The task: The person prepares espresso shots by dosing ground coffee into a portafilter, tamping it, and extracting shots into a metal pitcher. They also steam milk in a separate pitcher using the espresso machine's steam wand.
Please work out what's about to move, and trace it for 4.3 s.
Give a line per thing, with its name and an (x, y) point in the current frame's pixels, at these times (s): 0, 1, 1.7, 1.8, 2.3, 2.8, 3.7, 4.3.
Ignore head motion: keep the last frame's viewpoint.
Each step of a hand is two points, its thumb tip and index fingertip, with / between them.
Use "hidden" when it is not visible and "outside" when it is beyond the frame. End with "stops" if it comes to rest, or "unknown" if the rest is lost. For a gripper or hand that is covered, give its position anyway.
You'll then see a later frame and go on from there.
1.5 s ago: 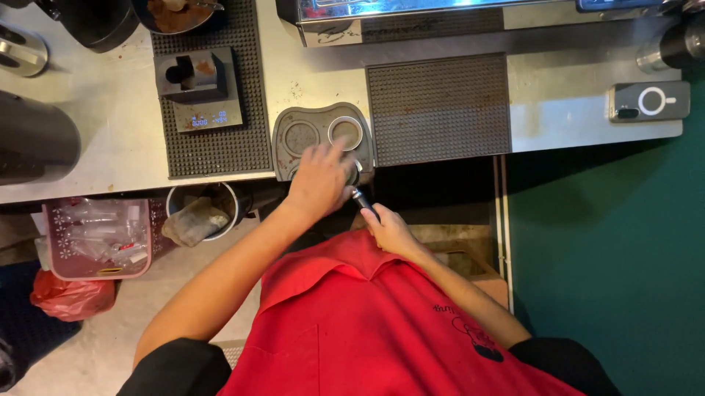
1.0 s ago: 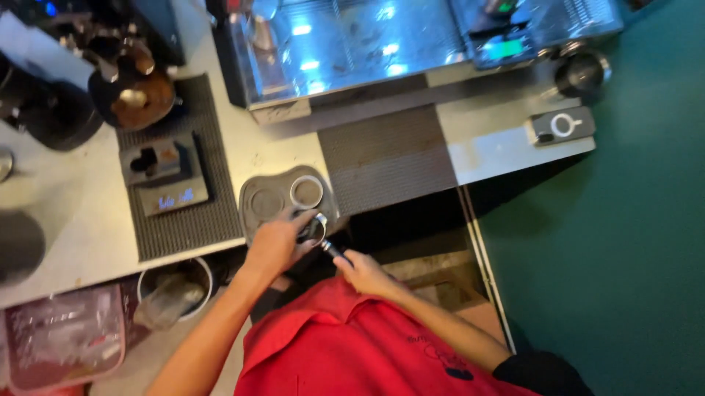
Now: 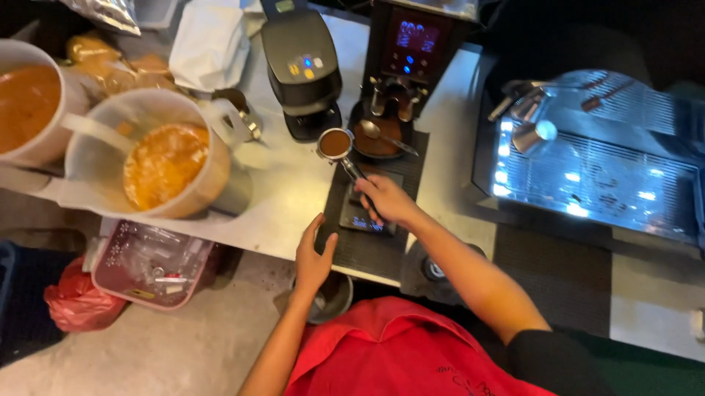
black-handled portafilter: (348, 165) (318, 123) (376, 212) (423, 243) (658, 184) outside outside outside
left hand: (334, 236)/(321, 214) (351, 231)/(325, 198) (341, 229)/(325, 197) (340, 228)/(321, 198) (573, 298)/(568, 281) (567, 282)/(559, 269) (571, 279)/(569, 270) (640, 289)/(628, 265)
right hand: (359, 180)/(359, 194) (304, 123)/(314, 138) (378, 227)/(392, 240) (427, 255)/(423, 273) (638, 193)/(634, 180) outside (638, 300)/(632, 292) (680, 305)/(674, 297)

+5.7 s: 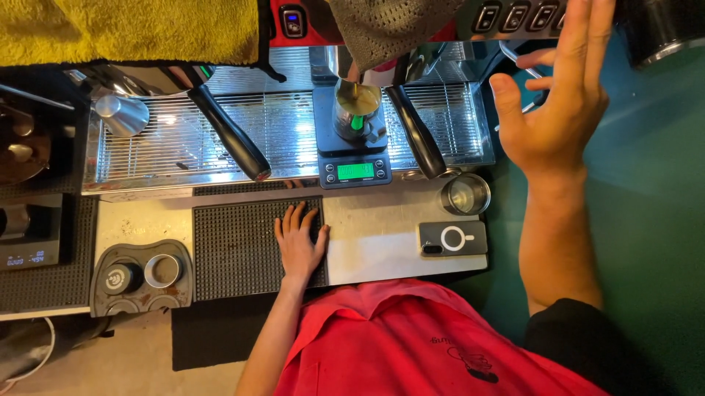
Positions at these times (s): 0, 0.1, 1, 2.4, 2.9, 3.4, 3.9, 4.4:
black-handled portafilter: (404, 111) (404, 111) (404, 111) (404, 111) (404, 111) (404, 111) (404, 111) (304, 100)
black scale with green display: (352, 153) (352, 153) (352, 153) (209, 164) stops
steel pitcher with green sticker: (357, 111) (357, 111) (357, 111) (207, 125) (201, 131) stops
left hand: (325, 227)/(315, 211) (325, 227)/(316, 211) (317, 222)/(308, 206) (197, 202)/(178, 177) (217, 241)/(219, 230) (230, 237)/(230, 231) (310, 242)/(303, 220) (342, 232)/(333, 214)
right hand: (499, 72)/outside (497, 71)/outside (562, 141)/(560, 119) (239, 174)/(256, 152) (235, 120)/(285, 24) (271, 251)/(273, 232) (429, 145)/(392, 149) (306, 89)/(285, 92)

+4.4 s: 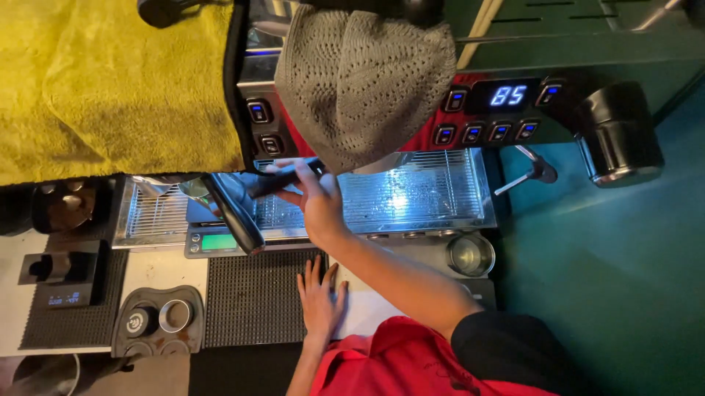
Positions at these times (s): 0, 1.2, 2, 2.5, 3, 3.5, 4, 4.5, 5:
black-handled portafilter: (295, 174) (103, 385) (42, 381) (57, 374) (38, 389) (16, 395) (31, 393) (25, 391) (50, 382)
brown cleaning rag: hidden (20, 395) outside outside (31, 382) (21, 378) (48, 383) outside (41, 390)
left hand: (342, 283)/(336, 265) outside outside outside outside/(18, 377) outside outside/(22, 389) outside outside
right hand: (298, 163)/(280, 165) (120, 388)/(122, 393) (62, 391)/(51, 371) (65, 392)/(71, 370) outside outside outside outside/(24, 382) outside

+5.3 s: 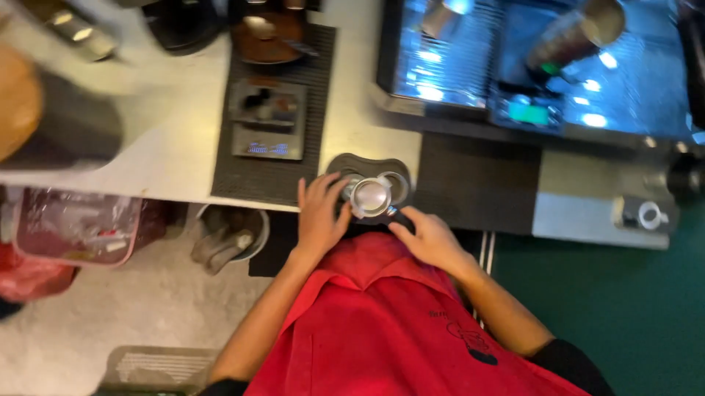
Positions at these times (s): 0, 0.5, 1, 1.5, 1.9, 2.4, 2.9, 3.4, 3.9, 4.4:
black-handled portafilter: (391, 211) (409, 208) (284, 106) stops
metal dosing ring: (393, 186) (395, 190) (251, 101) (239, 99) stops
metal spoon: (275, 36) (275, 36) (275, 36) (275, 36) (275, 36) (259, 34) (269, 28) (267, 40) stops
left hand: (348, 205)/(348, 179) (409, 212)/(412, 173) (242, 142)/(203, 69) (231, 138)/(199, 77) (203, 144)/(176, 115) (214, 145)/(181, 114) (214, 145)/(183, 114) (214, 145)/(184, 114) (216, 144)/(188, 114) (232, 153)/(209, 129)
right hand: (391, 226)/(396, 223) (417, 219)/(416, 213) (279, 115)/(282, 99) (274, 176)/(274, 147) (218, 13)/outside (270, 37)/(301, 58) (288, 38)/(304, 54) (297, 74)/(297, 67) (404, 173)/(414, 160) (413, 165)/(431, 151)

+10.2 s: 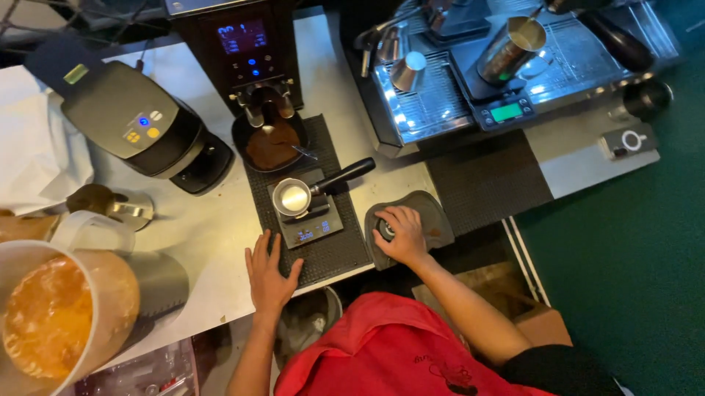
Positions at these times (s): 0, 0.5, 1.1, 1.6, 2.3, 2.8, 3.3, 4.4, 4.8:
left hand: (302, 259)/(279, 235) (285, 265)/(275, 260) (492, 198)/(479, 173) (491, 173)/(472, 154) (498, 180)/(477, 157) (510, 196)/(494, 169) (510, 223)/(493, 179) stops
right hand: (374, 230)/(377, 213) (377, 232)/(378, 214) (495, 180)/(497, 156) (493, 184)/(488, 158) (491, 172)/(492, 143) (501, 192)/(499, 162) (514, 219)/(499, 179) stops

